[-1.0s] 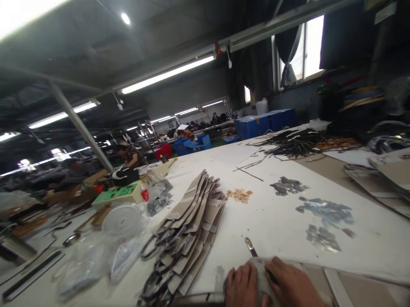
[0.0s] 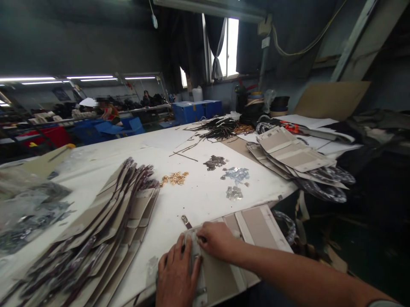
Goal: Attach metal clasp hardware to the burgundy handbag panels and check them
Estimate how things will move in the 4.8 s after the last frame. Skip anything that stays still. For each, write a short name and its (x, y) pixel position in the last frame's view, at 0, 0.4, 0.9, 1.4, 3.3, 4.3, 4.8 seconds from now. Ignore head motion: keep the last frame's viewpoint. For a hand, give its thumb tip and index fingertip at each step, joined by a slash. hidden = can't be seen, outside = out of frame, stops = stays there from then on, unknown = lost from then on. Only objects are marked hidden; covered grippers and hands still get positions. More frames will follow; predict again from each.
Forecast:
beige-lined handbag panel with burgundy handles: (236, 252) (235, 251) (236, 254) (235, 261) (230, 250) (229, 257) (228, 257)
small silver metal plate: hidden hidden (240, 180) (192, 239) hidden (194, 245) (195, 240)
dark-handled hand tool: hidden hidden hidden hidden hidden (176, 220) (183, 216)
left hand: (192, 256)/(190, 239) (193, 256)/(191, 238) (196, 260)/(191, 240) (196, 262)/(191, 241) (194, 249)/(192, 247) (191, 239)/(191, 240) (192, 241)/(191, 240)
right hand: (200, 241)/(200, 241) (242, 183)/(242, 184) (241, 181)/(242, 184) (197, 241)/(202, 242) unknown

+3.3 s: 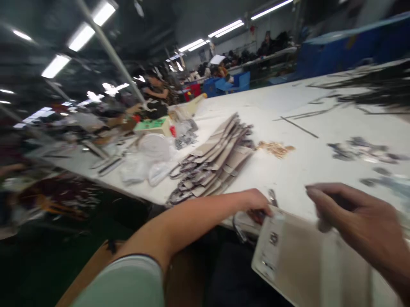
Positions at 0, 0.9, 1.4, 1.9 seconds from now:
beige-lined handbag panel with burgundy handles: (333, 269) (327, 273) (325, 272) (325, 275)
dark-handled hand tool: hidden (274, 186) (285, 188) (271, 189)
left hand: (275, 222)/(273, 218) (273, 210)/(272, 211) stops

